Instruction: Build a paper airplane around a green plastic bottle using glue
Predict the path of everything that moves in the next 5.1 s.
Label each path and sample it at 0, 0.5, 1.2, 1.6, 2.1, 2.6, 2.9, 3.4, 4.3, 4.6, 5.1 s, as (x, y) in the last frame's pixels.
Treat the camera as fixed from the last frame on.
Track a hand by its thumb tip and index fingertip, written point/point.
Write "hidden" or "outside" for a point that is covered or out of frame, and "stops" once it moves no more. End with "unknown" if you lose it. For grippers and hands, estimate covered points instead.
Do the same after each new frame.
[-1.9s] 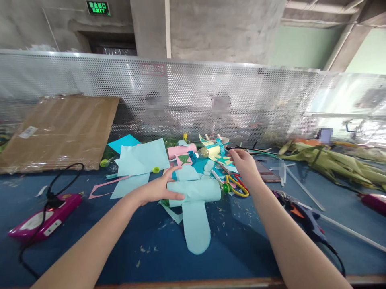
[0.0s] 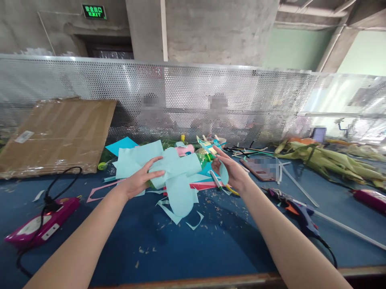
green bottle airplane wrapped in light blue paper: (178, 169) (178, 182) (182, 189) stops
light blue paper propeller: (222, 171) (229, 182) (267, 226) (276, 247) (286, 257) (250, 226) (232, 217) (217, 216) stops
dark blue hot glue gun: (298, 210) (298, 210) (298, 210) (298, 210) (298, 210) (297, 202) (302, 197) (276, 232) (270, 241) (268, 241) (268, 251)
left hand: (164, 170)/(164, 158) (168, 178)/(170, 163) (206, 202)/(202, 194) (250, 251)/(261, 227) (258, 243)/(267, 248) (238, 214)/(234, 212) (221, 206)/(219, 202) (209, 207)/(208, 203) (220, 216)/(214, 203) (223, 218)/(214, 203) (223, 217)/(214, 204)
right hand: (215, 157)/(214, 148) (220, 177)/(213, 171) (251, 223)/(241, 201) (258, 230)/(246, 206) (302, 203)/(307, 218) (295, 206)/(309, 225) (292, 206)/(291, 210) (266, 249)/(259, 238) (279, 273)/(257, 253) (275, 269)/(257, 250) (268, 272)/(253, 245)

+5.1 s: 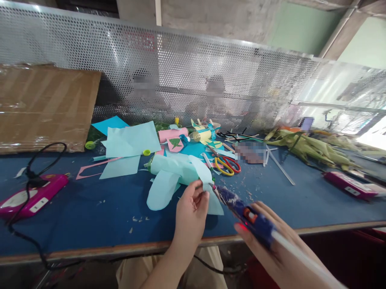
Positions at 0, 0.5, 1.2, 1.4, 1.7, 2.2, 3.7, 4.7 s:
right hand: (245, 231)/(235, 213) (239, 229)/(231, 217) (243, 232)/(236, 224) (241, 225)/(237, 225) (241, 227)/(237, 217) (244, 229)/(240, 229) (239, 226)/(240, 231) (246, 225)/(242, 225)

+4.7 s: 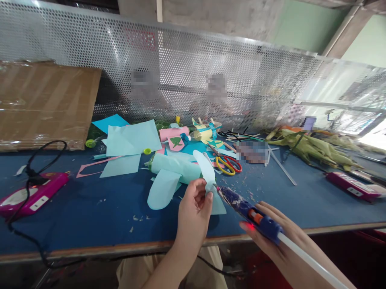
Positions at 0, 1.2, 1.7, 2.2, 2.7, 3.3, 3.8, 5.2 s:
green bottle airplane wrapped in light blue paper: (174, 168) (174, 168) (174, 168) (174, 168) (174, 168) (174, 168) (174, 168) (167, 173)
light blue paper propeller: (209, 185) (209, 185) (210, 186) (210, 184) (210, 184) (211, 186) (218, 183) (219, 176)
dark blue hot glue gun: (252, 214) (253, 216) (249, 213) (277, 200) (284, 179) (275, 185) stops
left hand: (214, 191)/(208, 185) (214, 191)/(210, 184) (214, 192)/(209, 185) (212, 190)/(207, 185) (213, 190)/(206, 183) (213, 190)/(207, 183) (222, 188)/(211, 180) (208, 176)/(201, 166)
right hand: (249, 226)/(243, 225) (247, 223)/(246, 231) (246, 219)/(248, 229) (267, 210)/(257, 211) (270, 177)/(270, 186) (278, 177)/(290, 199) (223, 193)/(219, 187) (219, 175)/(216, 173)

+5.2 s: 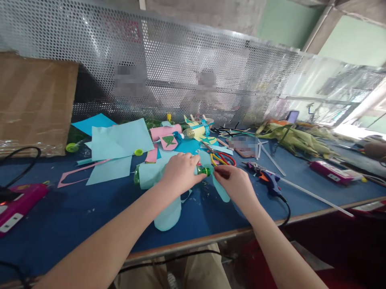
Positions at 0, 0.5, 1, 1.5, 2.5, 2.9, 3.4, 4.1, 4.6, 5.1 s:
light blue paper propeller: (215, 174) (212, 174) (210, 175) stops
left hand: (204, 175)/(197, 165) (205, 175)/(198, 165) (205, 175)/(197, 165) (204, 174)/(196, 165) (204, 177)/(200, 171) (203, 175)/(201, 173) (207, 178)/(201, 167) (133, 187)/(140, 158) (143, 189)/(150, 166) (146, 187)/(148, 160)
right hand: (216, 173)/(212, 171) (213, 175)/(210, 173) (210, 177)/(206, 174) (213, 172)/(204, 170) (208, 173)/(208, 171) (208, 174)/(209, 172) (209, 174)/(207, 172) (207, 176)/(206, 173) (207, 175)/(207, 172) (209, 173)/(205, 171)

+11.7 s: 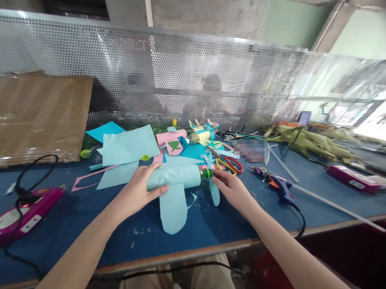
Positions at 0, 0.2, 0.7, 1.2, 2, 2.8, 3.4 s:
light blue paper propeller: (212, 177) (212, 176) (212, 175) (213, 176) (217, 177) (224, 172) (222, 188)
left hand: (167, 184)/(161, 165) (165, 183)/(161, 160) (166, 182)/(162, 160) (164, 179)/(159, 160) (162, 176)/(155, 157) (222, 173)/(224, 174) (223, 183)/(221, 181)
right hand: (213, 178)/(209, 171) (215, 177)/(209, 171) (216, 175)/(210, 172) (219, 172)/(209, 171) (220, 178)/(214, 169) (232, 177)/(227, 168) (228, 189)/(229, 187)

